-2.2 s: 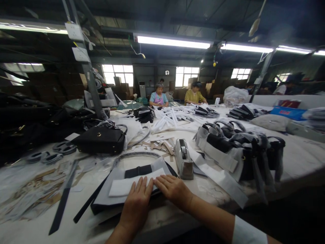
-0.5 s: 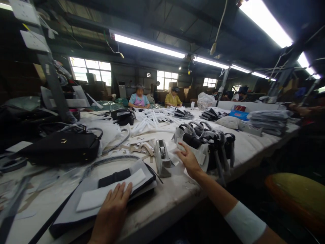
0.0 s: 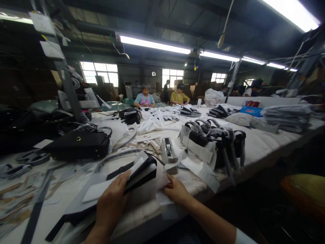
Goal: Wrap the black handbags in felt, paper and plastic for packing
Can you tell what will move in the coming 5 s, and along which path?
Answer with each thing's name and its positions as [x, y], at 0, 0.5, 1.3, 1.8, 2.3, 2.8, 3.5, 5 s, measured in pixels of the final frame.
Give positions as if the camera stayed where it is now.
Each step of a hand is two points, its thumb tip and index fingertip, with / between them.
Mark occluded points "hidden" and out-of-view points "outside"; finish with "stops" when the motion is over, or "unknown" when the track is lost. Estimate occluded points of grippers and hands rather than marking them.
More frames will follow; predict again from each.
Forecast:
black handbag wrapped in felt with white pad: [119, 184] [117, 179] [117, 183] [113, 187] [123, 186] stops
translucent white paper strip: [164, 191] [154, 192] [137, 195] [141, 213] [139, 163] [142, 161] [135, 156] [144, 165]
left hand: [122, 189]/[129, 171] [121, 183]/[122, 166] [122, 187]/[126, 168] [122, 191]/[130, 172] [130, 195]/[139, 183] [134, 191]/[138, 182] [134, 193]/[139, 183] [131, 194]/[139, 182]

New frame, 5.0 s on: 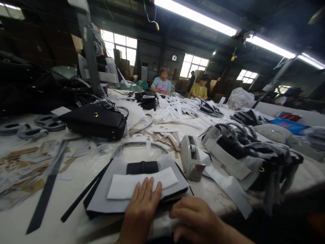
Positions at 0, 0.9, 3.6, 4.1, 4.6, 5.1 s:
translucent white paper strip: [165, 163] [165, 163] [163, 156] [165, 159] [165, 175] [167, 182]
right hand: [173, 226]/[167, 209] [197, 207]/[189, 198] [158, 156]/[160, 159] [159, 158]/[157, 161] [175, 192]/[160, 178] [173, 203]/[163, 188]

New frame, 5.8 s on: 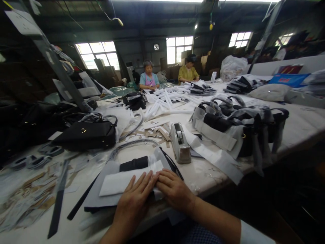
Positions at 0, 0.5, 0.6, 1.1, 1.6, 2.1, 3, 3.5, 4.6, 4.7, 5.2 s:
translucent white paper strip: [155, 178] [159, 180] [159, 180] [170, 222] [169, 232] [158, 188] [158, 203] [165, 213] [157, 169] [156, 170] [157, 172]
left hand: [144, 193]/[157, 176] [146, 191]/[157, 176] [146, 191]/[157, 177] [146, 191]/[157, 176] [145, 192]/[159, 178] [148, 192]/[158, 179] [148, 193]/[158, 181] [146, 192]/[157, 179] [148, 192]/[155, 183] [147, 192]/[155, 182] [142, 188]/[152, 181]
right hand: [161, 189]/[151, 182] [186, 208]/[174, 199] [182, 206]/[170, 201] [177, 226]/[167, 222] [177, 237]/[167, 231] [164, 186]/[158, 185] [171, 209]/[164, 207] [178, 238]/[170, 233] [165, 168]/[157, 171] [166, 169]/[158, 171] [155, 171]/[159, 170]

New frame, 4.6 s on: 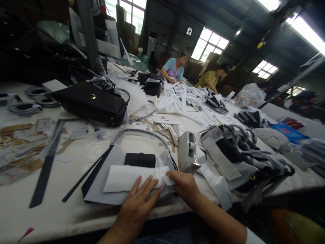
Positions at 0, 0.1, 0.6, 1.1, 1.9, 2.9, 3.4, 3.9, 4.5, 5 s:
piece of clear tape: hidden hidden hidden hidden hidden [195, 151] [199, 168] [197, 170] [184, 182] [160, 174]
left hand: [155, 200]/[161, 190] [155, 200]/[161, 190] [152, 195]/[159, 189] [154, 197]/[164, 186] [149, 192]/[163, 186] [144, 192]/[163, 187] [144, 192]/[162, 187] [144, 193]/[163, 187] [150, 194]/[164, 187] [155, 195]/[163, 188]
right hand: [173, 179]/[165, 178] [172, 179]/[164, 177] [161, 175]/[164, 176] [159, 173]/[163, 172] [159, 164]/[162, 162] [199, 148]/[195, 152] [203, 172]/[197, 172] [197, 172]/[193, 173] [187, 185]/[182, 184] [159, 174]/[161, 170]

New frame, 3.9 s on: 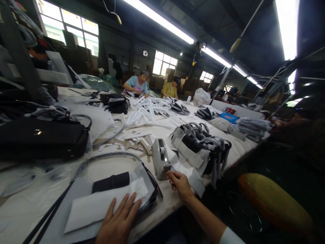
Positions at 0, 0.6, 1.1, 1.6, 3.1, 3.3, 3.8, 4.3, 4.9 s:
black handbag wrapped in felt with white pad: [105, 201] [105, 201] [105, 201] [105, 201] [105, 201] [105, 201] [105, 201] [114, 197] [117, 192]
translucent white paper strip: [139, 189] [139, 189] [139, 189] [139, 189] [139, 189] [139, 189] [139, 189] [140, 190] [142, 177]
piece of clear tape: [168, 170] [155, 185] [136, 188] [136, 188] [134, 185] [134, 185] hidden hidden hidden
left hand: [121, 217]/[140, 201] [127, 214]/[141, 200] [133, 213]/[141, 201] [131, 213]/[140, 202] [129, 214]/[140, 199] [126, 212]/[139, 199] [119, 220]/[136, 198] [68, 235]/[99, 209] [90, 237]/[108, 211]
right hand: [168, 171]/[167, 175] [157, 187]/[155, 189] [134, 189]/[136, 184] [135, 188]/[133, 177] [135, 182]/[127, 173] [133, 171]/[129, 168] [144, 205]/[134, 195] [146, 201]/[135, 197] [138, 202]/[124, 196]

